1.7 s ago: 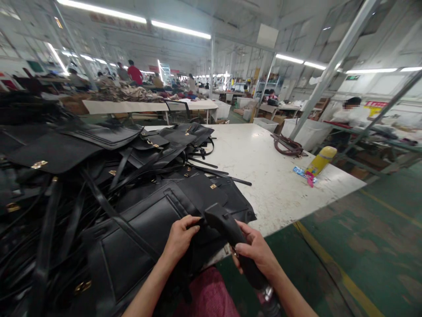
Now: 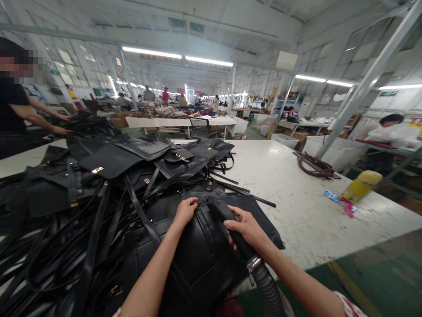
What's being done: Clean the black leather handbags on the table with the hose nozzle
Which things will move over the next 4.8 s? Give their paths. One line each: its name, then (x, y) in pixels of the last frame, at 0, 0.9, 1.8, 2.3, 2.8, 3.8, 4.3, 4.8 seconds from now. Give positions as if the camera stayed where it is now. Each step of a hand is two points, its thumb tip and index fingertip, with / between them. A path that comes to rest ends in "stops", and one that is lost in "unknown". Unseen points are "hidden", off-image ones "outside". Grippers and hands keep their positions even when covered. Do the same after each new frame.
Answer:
black hose nozzle: (228, 220) (224, 222) (230, 222) (227, 218) (225, 217) (221, 219) (217, 223) (207, 243)
black leather handbag: (194, 247) (199, 248) (202, 250) (203, 250) (202, 249) (198, 248) (200, 252) (214, 244)
left hand: (196, 204)/(200, 200) (201, 203)/(202, 198) (202, 204)/(202, 198) (207, 209)/(208, 203) (205, 209)/(207, 205) (204, 214)/(208, 214) (205, 216)/(208, 217) (208, 203)/(209, 195)
right hand: (225, 223)/(223, 206) (222, 226)/(218, 211) (228, 228)/(223, 210) (226, 219)/(221, 206) (226, 221)/(221, 208) (232, 224)/(222, 214) (224, 232)/(217, 220) unknown

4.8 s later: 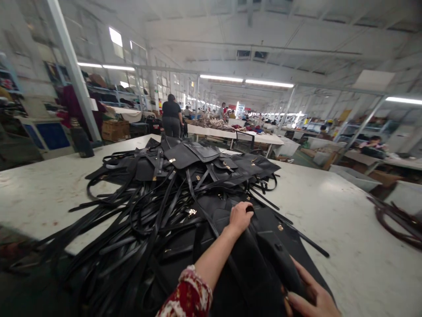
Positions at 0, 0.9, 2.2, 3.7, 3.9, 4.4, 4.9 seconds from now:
black hose nozzle: (250, 248) (223, 281) (247, 246) (230, 301) (233, 303) outside outside
black leather handbag: (251, 255) (229, 251) (238, 244) (241, 253) (242, 253) (246, 259) (254, 256)
left hand: (252, 214)/(253, 207) (196, 239)/(193, 246) (211, 268)/(209, 261) (212, 297)/(211, 281) (210, 292)/(209, 284) (228, 298)/(225, 307) (246, 308)/(244, 316)

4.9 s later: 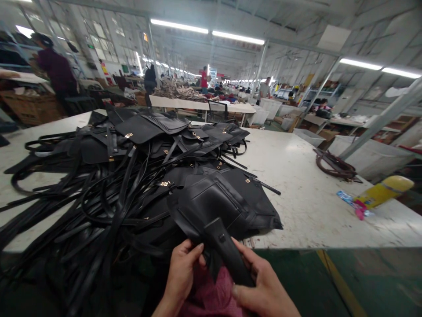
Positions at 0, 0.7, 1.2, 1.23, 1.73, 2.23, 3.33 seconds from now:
black hose nozzle: (228, 250) (231, 258) (234, 246) (237, 244) (237, 250) (226, 259) (226, 249)
left hand: (206, 244)/(206, 249) (214, 246)/(213, 247) (210, 244)/(209, 240) (208, 243)/(207, 237) (198, 239)/(193, 226) (206, 234)/(201, 227) (193, 224)/(188, 214)
right hand: (232, 296)/(227, 241) (240, 295)/(229, 252) (238, 280)/(234, 236) (239, 280)/(237, 235) (242, 298)/(238, 243) (236, 301)/(228, 251) (237, 294)/(223, 239)

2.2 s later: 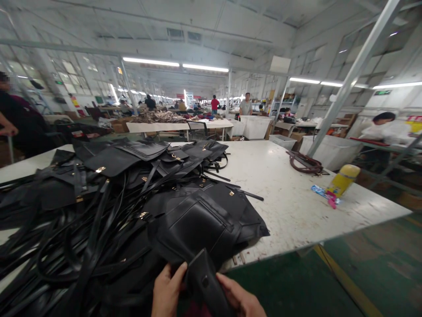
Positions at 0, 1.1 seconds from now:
black hose nozzle: (210, 285) (206, 273)
left hand: (190, 262)/(186, 255) (175, 254)/(170, 244)
right hand: outside/(213, 275) outside/(204, 263)

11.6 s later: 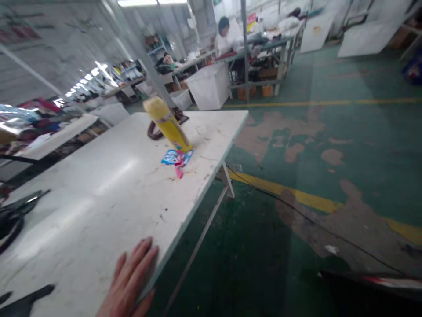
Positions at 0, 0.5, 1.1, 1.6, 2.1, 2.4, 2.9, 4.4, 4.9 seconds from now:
left hand: (143, 288)/(153, 255) outside/(111, 315) unknown

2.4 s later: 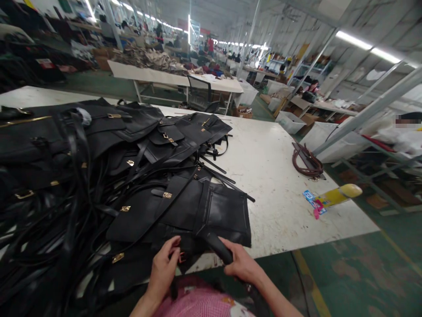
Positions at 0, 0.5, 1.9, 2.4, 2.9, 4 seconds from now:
black hose nozzle: (216, 245) (212, 229) (260, 211) (245, 196) hidden (232, 215)
left hand: (180, 249)/(182, 238) (182, 243)/(183, 235) (200, 232)/(192, 237) unknown
right hand: (230, 271)/(218, 239) (214, 259)/(213, 226) (262, 220)/(258, 203) (246, 211)/(247, 192) unknown

